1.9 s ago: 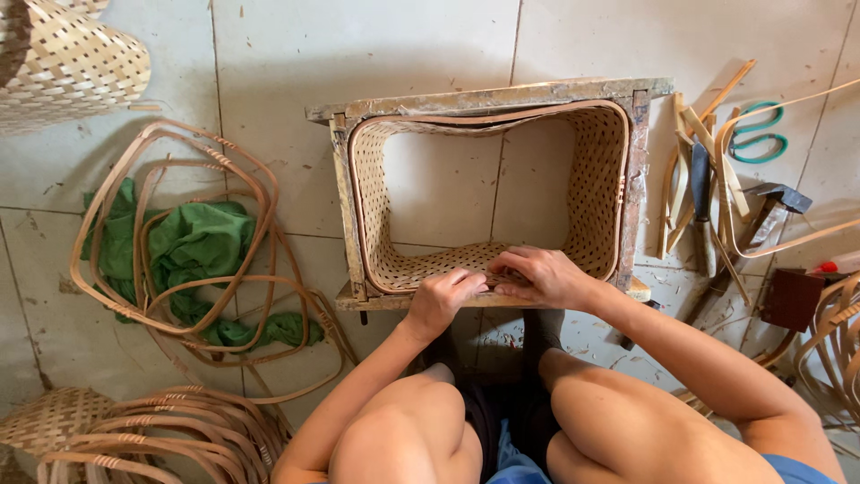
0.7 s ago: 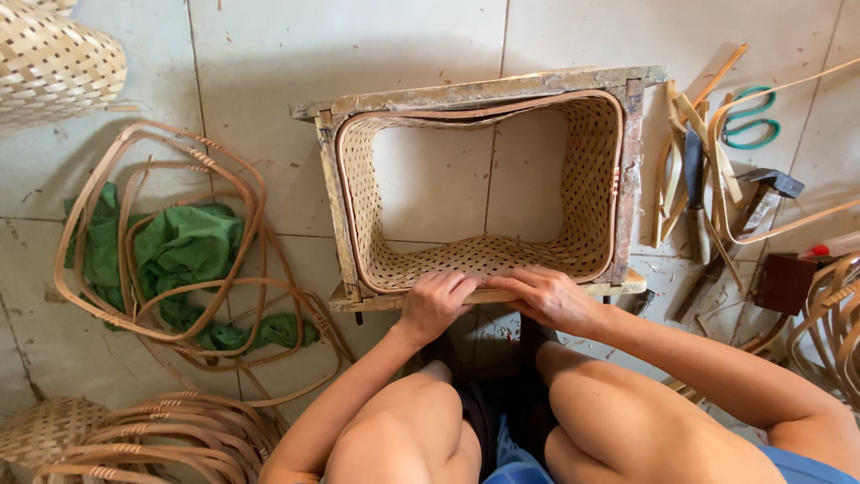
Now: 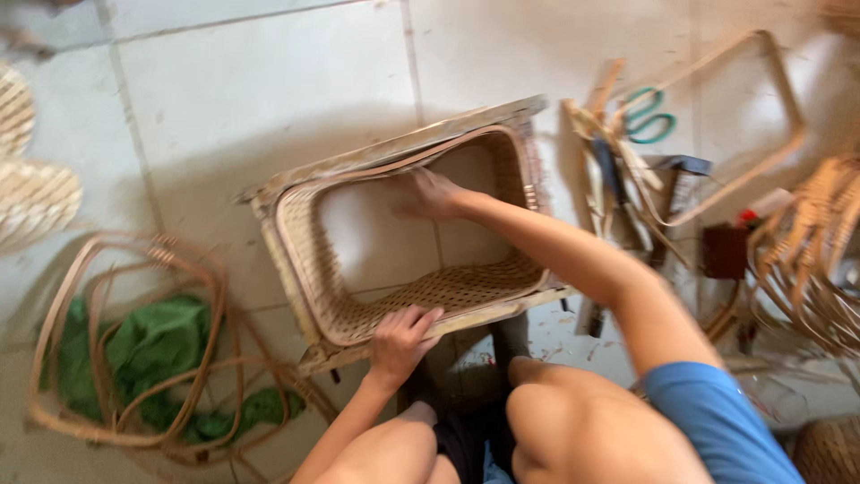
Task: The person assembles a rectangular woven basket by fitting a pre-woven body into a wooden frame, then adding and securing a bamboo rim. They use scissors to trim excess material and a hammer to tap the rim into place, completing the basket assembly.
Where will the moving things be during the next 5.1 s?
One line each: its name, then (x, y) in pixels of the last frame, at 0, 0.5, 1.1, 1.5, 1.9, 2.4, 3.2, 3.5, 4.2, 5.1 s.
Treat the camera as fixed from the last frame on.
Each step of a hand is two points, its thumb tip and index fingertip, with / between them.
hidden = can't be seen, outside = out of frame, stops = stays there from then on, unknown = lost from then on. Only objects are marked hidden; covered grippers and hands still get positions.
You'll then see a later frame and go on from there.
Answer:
rectangular bamboo rim hoop: (709, 128) (711, 133) (431, 117) (450, 157) (460, 214) (431, 222) (425, 222) stops
left hand: (436, 336)/(438, 309) (438, 336)/(436, 304) (352, 208)/(376, 151) (460, 300)/(469, 277) (464, 281)/(469, 271) (439, 289)/(445, 279) (380, 209)/(378, 189) (366, 189)/(376, 164) (394, 192)/(394, 187) (376, 296)/(366, 280)
right hand: (397, 213)/(394, 179) (628, 174)/(646, 154) (506, 270)/(483, 253) (689, 74)/(610, 54) (498, 136)/(493, 127) (457, 127)/(458, 111) (525, 154)/(495, 135) (523, 199)/(511, 174) (508, 198)/(485, 164) (438, 284)/(439, 280)

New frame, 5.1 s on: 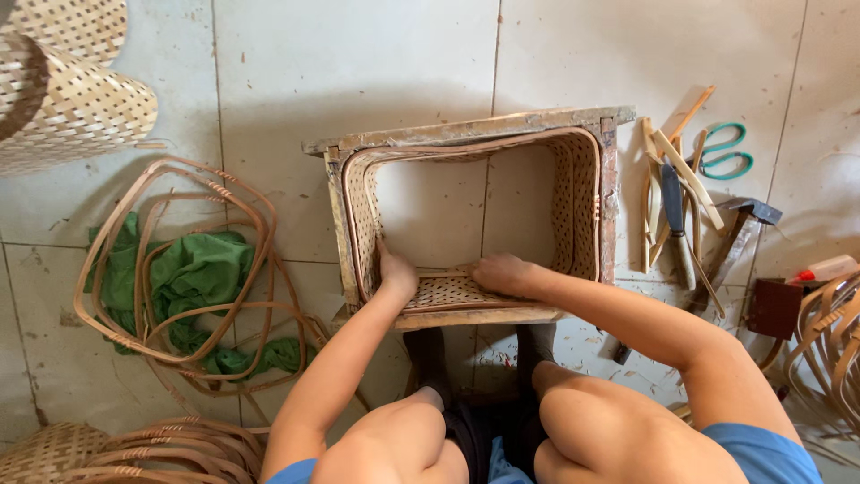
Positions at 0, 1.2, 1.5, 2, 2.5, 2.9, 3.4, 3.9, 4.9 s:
rectangular bamboo rim hoop: hidden hidden hidden hidden hidden hidden hidden outside (616, 187)
left hand: (407, 278)/(400, 261) (436, 283)/(462, 281) (460, 291)/(464, 269) (448, 332)/(451, 300) (467, 315)/(465, 302) (463, 320)/(463, 308) (466, 335)/(463, 310) (449, 338)/(447, 313) (574, 325)/(607, 301)
right hand: (473, 281)/(474, 277) (494, 281)/(472, 283) (485, 288)/(479, 281) (503, 318)/(492, 302) (501, 313)/(492, 298) (512, 322)/(489, 301) (495, 331)/(488, 306) outside (626, 323)/(626, 312)

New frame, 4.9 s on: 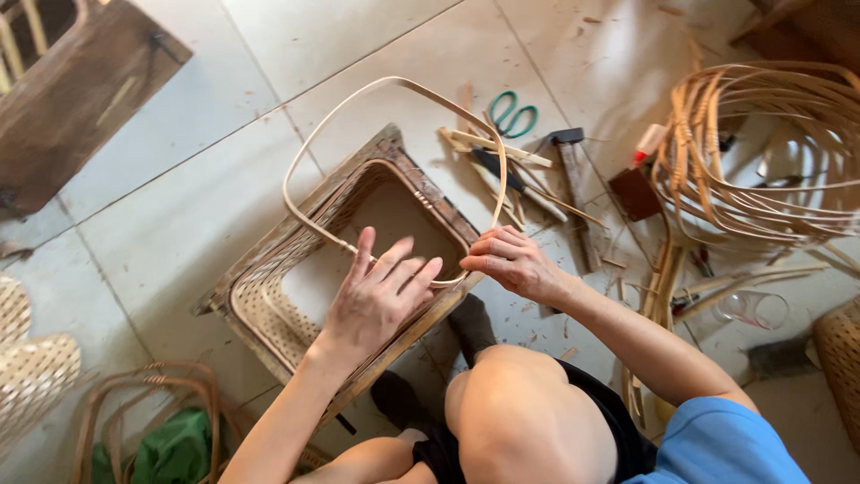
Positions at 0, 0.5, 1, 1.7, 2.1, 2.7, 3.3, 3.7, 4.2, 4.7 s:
rectangular bamboo rim hoop: (396, 181) (369, 208) (322, 173) (375, 216) (368, 228) (355, 224) (355, 228) (344, 236) stops
left hand: (424, 293)/(428, 261) (416, 290)/(414, 273) (375, 303)/(373, 294) (348, 351)/(343, 340) (353, 358)/(345, 349) (373, 366)/(343, 353) (371, 368)/(344, 366) (373, 374)/(346, 368) (374, 370)/(347, 368) (372, 365)/(343, 364)
right hand: (481, 267)/(468, 260) (436, 279)/(437, 267) (581, 119)/(569, 130) (418, 318)/(378, 313) (409, 326)/(374, 325) (392, 320)/(374, 324) (396, 277)/(381, 271) (402, 139)/(408, 132) (421, 152)/(416, 138) (487, 260)/(450, 236)

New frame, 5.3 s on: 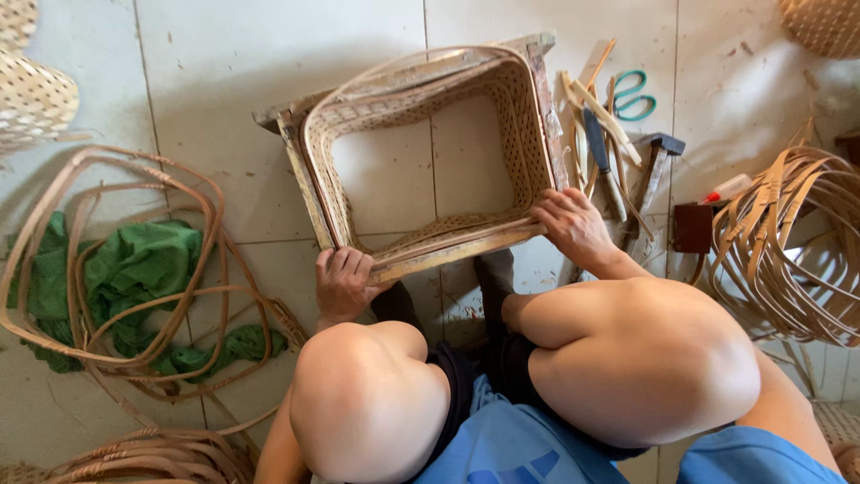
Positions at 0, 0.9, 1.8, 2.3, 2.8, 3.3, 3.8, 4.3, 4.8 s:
rectangular bamboo rim hoop: (430, 155) (431, 154) (435, 152) (434, 168) (431, 173) (434, 179) (439, 187) (436, 189) (432, 194)
left hand: (398, 276)/(367, 263) (398, 275)/(366, 263) (400, 269)/(371, 262) (401, 284)/(369, 274) (403, 295)/(373, 286) (314, 174)/(296, 175) (317, 174)/(292, 175) (350, 157)/(343, 137) (422, 139)/(435, 96)
right hand: (544, 234)/(532, 209) (540, 224)/(529, 212) (541, 215)/(537, 200) (555, 253)/(540, 225) (423, 87)/(411, 75) (424, 102)/(415, 97) (432, 137)/(434, 133) (426, 129)/(426, 124) (507, 123)/(514, 98)

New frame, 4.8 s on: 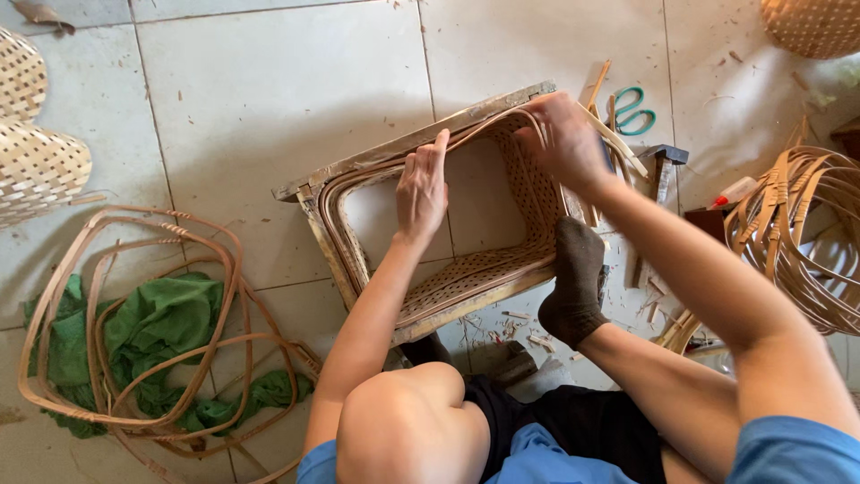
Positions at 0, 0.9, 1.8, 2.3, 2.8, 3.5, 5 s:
left hand: (431, 168)/(443, 127) (447, 138)/(445, 141) (453, 171)/(447, 171) (453, 173)/(439, 175) (446, 177)/(435, 179) (453, 186)/(417, 134) (456, 170)/(418, 148)
right hand: (515, 148)/(521, 124) (560, 172)/(560, 167) (552, 167)/(555, 168) (618, 203)/(623, 196) (573, 263)/(556, 249) (529, 287)/(515, 280) (427, 316)/(433, 301)

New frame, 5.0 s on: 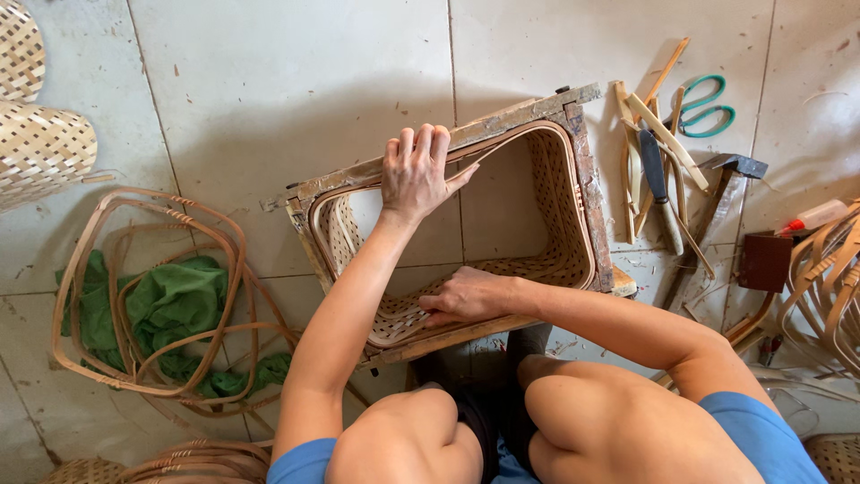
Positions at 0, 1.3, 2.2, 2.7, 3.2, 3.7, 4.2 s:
green-handled scissors: (696, 109) (698, 106) (723, 112) (567, 133) (551, 124) stops
left hand: (476, 165)/(434, 138) (437, 196)/(437, 170) (440, 199)/(448, 177) (443, 203)/(449, 180) stops
right hand: (428, 325)/(438, 307) (694, 110)/(687, 93) (708, 115)/(732, 101) (562, 148)/(575, 107) (536, 147)/(542, 97) (537, 149)/(538, 98) (534, 147)/(546, 105)

